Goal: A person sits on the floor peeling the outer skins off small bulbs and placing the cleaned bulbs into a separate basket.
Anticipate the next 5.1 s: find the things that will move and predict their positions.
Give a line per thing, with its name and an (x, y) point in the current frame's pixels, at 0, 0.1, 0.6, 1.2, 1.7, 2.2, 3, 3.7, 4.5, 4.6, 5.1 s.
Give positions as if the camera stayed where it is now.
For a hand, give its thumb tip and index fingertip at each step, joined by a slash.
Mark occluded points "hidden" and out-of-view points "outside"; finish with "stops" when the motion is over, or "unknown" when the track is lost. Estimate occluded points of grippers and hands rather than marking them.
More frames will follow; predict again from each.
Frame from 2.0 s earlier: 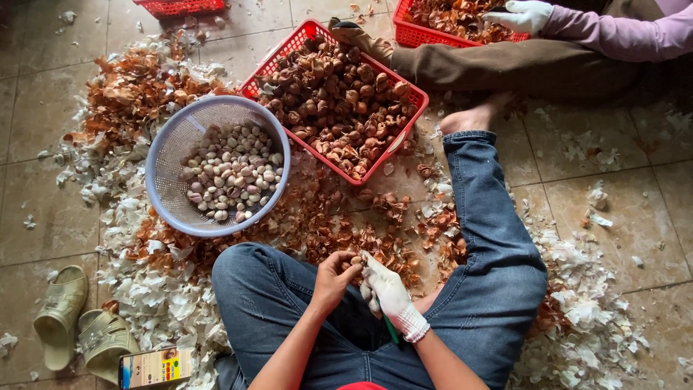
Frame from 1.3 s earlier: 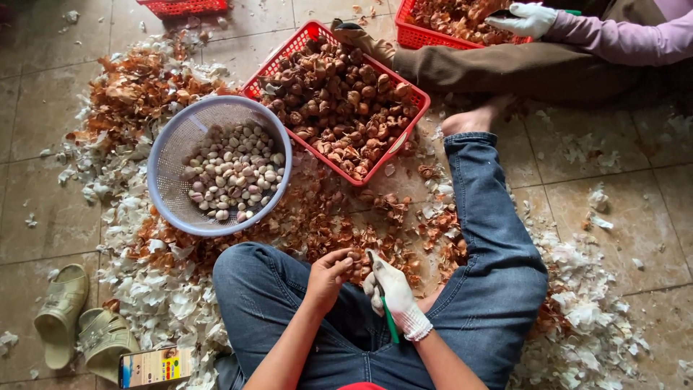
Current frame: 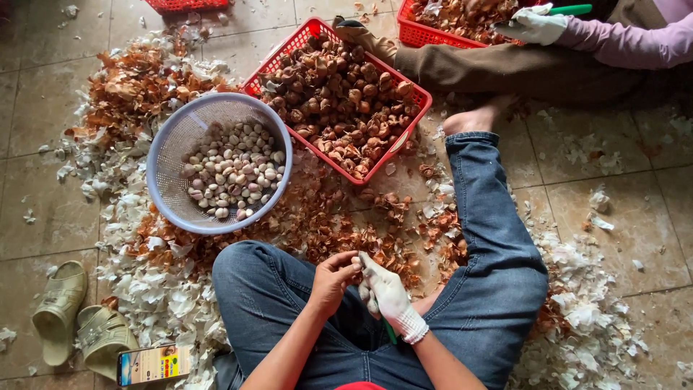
green-handled knife: (386, 319) (387, 316) (388, 318) (387, 315) (386, 312) (389, 312) (389, 313) (393, 303) (388, 310) stops
small bulb: (355, 260) (356, 261) (357, 263) (357, 259) (358, 259) (358, 259) (355, 262) (321, 233) hidden hidden hidden
left hand: (356, 268)/(356, 253) (356, 267)/(355, 255) (355, 270)/(355, 257) (350, 261)/(354, 249) (354, 265)/(356, 252) (353, 265)/(357, 252) (354, 267)/(353, 256) (316, 234)/(319, 233) (353, 257)/(351, 248) (356, 261)/(353, 249) (369, 268)/(364, 261)
right hand: (370, 269)/(357, 256) (374, 265)/(359, 255) (373, 267)/(362, 254) (372, 269)/(359, 255) (369, 270)/(360, 248) (374, 267)/(361, 250) (376, 266)/(362, 253) (390, 262)/(381, 247) (376, 272)/(368, 247) (376, 273)/(369, 247) (378, 267)/(368, 253)

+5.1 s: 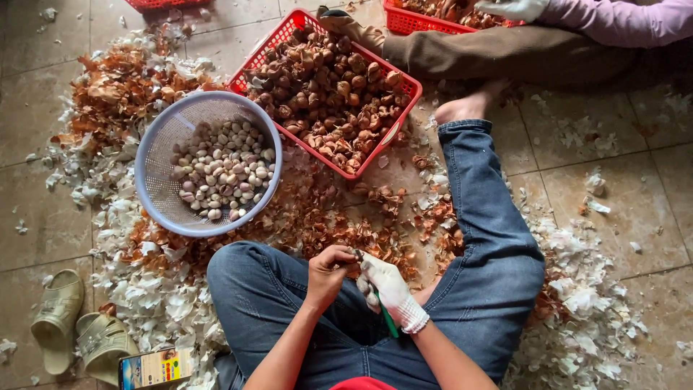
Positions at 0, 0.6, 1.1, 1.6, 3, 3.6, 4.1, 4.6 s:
left hand: (360, 265)/(355, 258) (347, 256)/(350, 247) (350, 259)/(353, 250) (346, 256)/(350, 248) (345, 259)/(348, 246) (346, 259)/(346, 250) (341, 257)/(344, 248) (345, 262)/(345, 250)

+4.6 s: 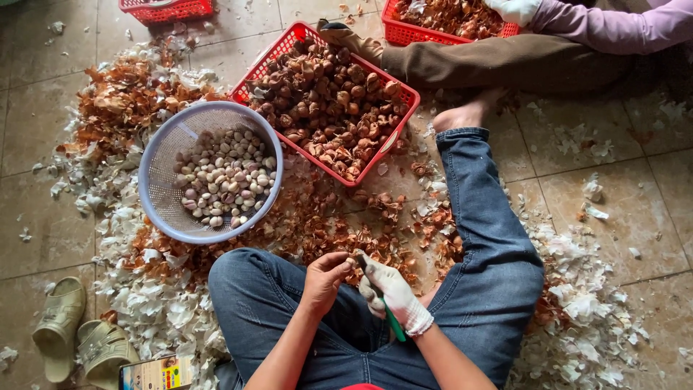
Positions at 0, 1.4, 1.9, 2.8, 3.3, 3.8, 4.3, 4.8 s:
green-handled knife: (384, 307) (384, 306) (388, 301) (401, 290) (405, 288) (387, 313) (387, 318) (388, 302)
small bulb: hidden hidden hidden hidden (382, 230) (360, 254) stops
left hand: (346, 266)/(346, 254) (349, 268)/(349, 255) (346, 267)/(347, 251) (297, 202)/(293, 191) (387, 239)/(385, 231) (356, 255)/(355, 249) (359, 263)/(358, 259) (350, 259)/(353, 248)
right hand: (371, 265)/(355, 253) (372, 263)/(354, 263) (383, 256)/(372, 246) (421, 250)/(412, 255) (420, 245)/(410, 245) (373, 272)/(368, 245) (365, 276)/(362, 254) (380, 260)/(368, 242)

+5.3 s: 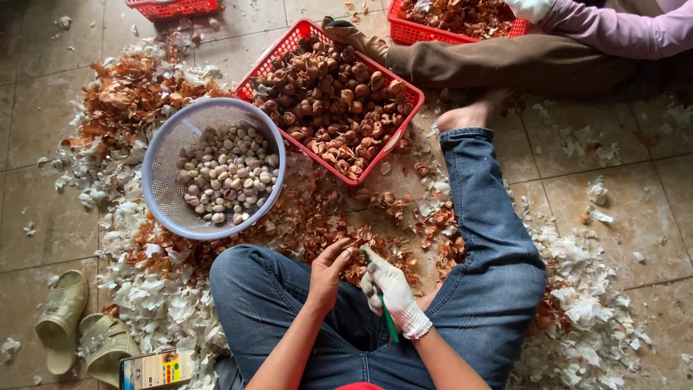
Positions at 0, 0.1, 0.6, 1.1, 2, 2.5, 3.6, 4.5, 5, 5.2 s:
left hand: (347, 254)/(349, 240) (345, 254)/(348, 240) (352, 262)/(352, 252) (351, 260)/(352, 252) (345, 258)/(346, 249) (350, 261)/(350, 253) (347, 263)/(347, 254) (347, 259)/(347, 255) (344, 259)/(347, 252) (342, 257)/(346, 247)
right hand: (373, 264)/(362, 247) (377, 264)/(369, 244) (375, 261)/(363, 266) (372, 264)/(354, 253) (386, 258)/(378, 241) (363, 274)/(359, 253) (371, 265)/(353, 258) (366, 275)/(354, 255) (374, 265)/(356, 258) (378, 262)/(363, 250)

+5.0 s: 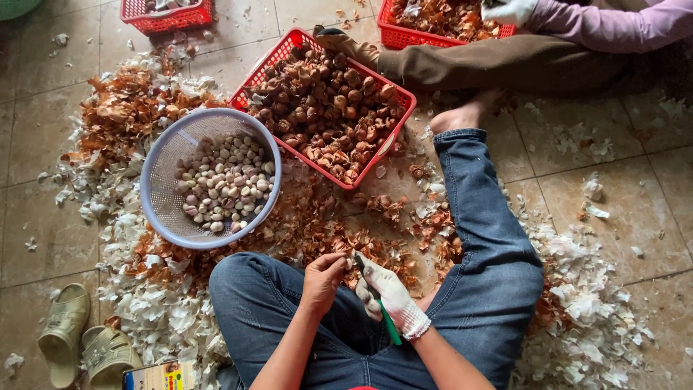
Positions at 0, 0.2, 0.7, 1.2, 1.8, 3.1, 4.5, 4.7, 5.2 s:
green-handled knife: (380, 305) (383, 305) (395, 296) (403, 289) (410, 287) (395, 299) (399, 289) (388, 311) (389, 324)
clump of orange-brown bulb skins: hidden hidden hidden hidden hidden (324, 242) (552, 220) stops
left hand: (341, 262)/(343, 255) (338, 259)/(343, 250) (252, 206)/(218, 193) (386, 240)/(389, 211) (329, 256)/(327, 248) (338, 247)/(338, 247) (363, 268)/(363, 252) (354, 268)/(353, 254) (356, 268)/(354, 258)
right hand: (369, 266)/(352, 260) (373, 264)/(359, 251) (405, 251)/(398, 254) (424, 248)/(415, 248) (426, 245)/(417, 252) (389, 263)/(380, 245) (395, 253)/(380, 238) (376, 273)/(366, 252) (368, 279)/(360, 258)

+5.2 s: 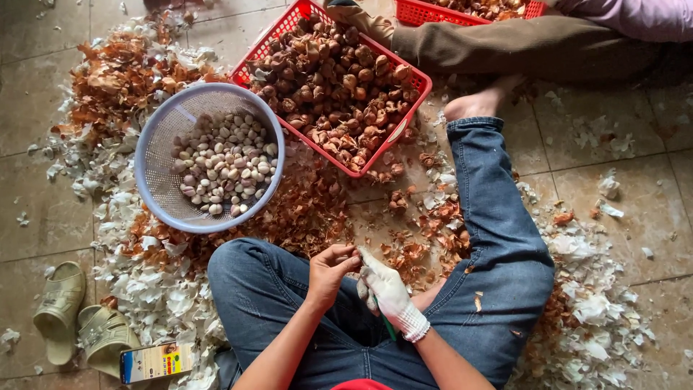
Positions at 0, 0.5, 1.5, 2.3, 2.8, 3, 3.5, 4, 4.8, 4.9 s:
green-handled knife: (386, 317) (386, 317) (388, 290) (384, 317) (388, 298) (387, 306) (386, 317) (385, 314) (384, 299) (384, 299)
right hand: (366, 271)/(359, 249) (370, 264)/(364, 247) (387, 251)/(371, 252) (363, 270)/(360, 247) (384, 257)/(373, 240) (375, 266)/(367, 244) (365, 274)/(358, 250) (369, 265)/(356, 259) (374, 262)/(354, 257) (376, 262)/(360, 264)

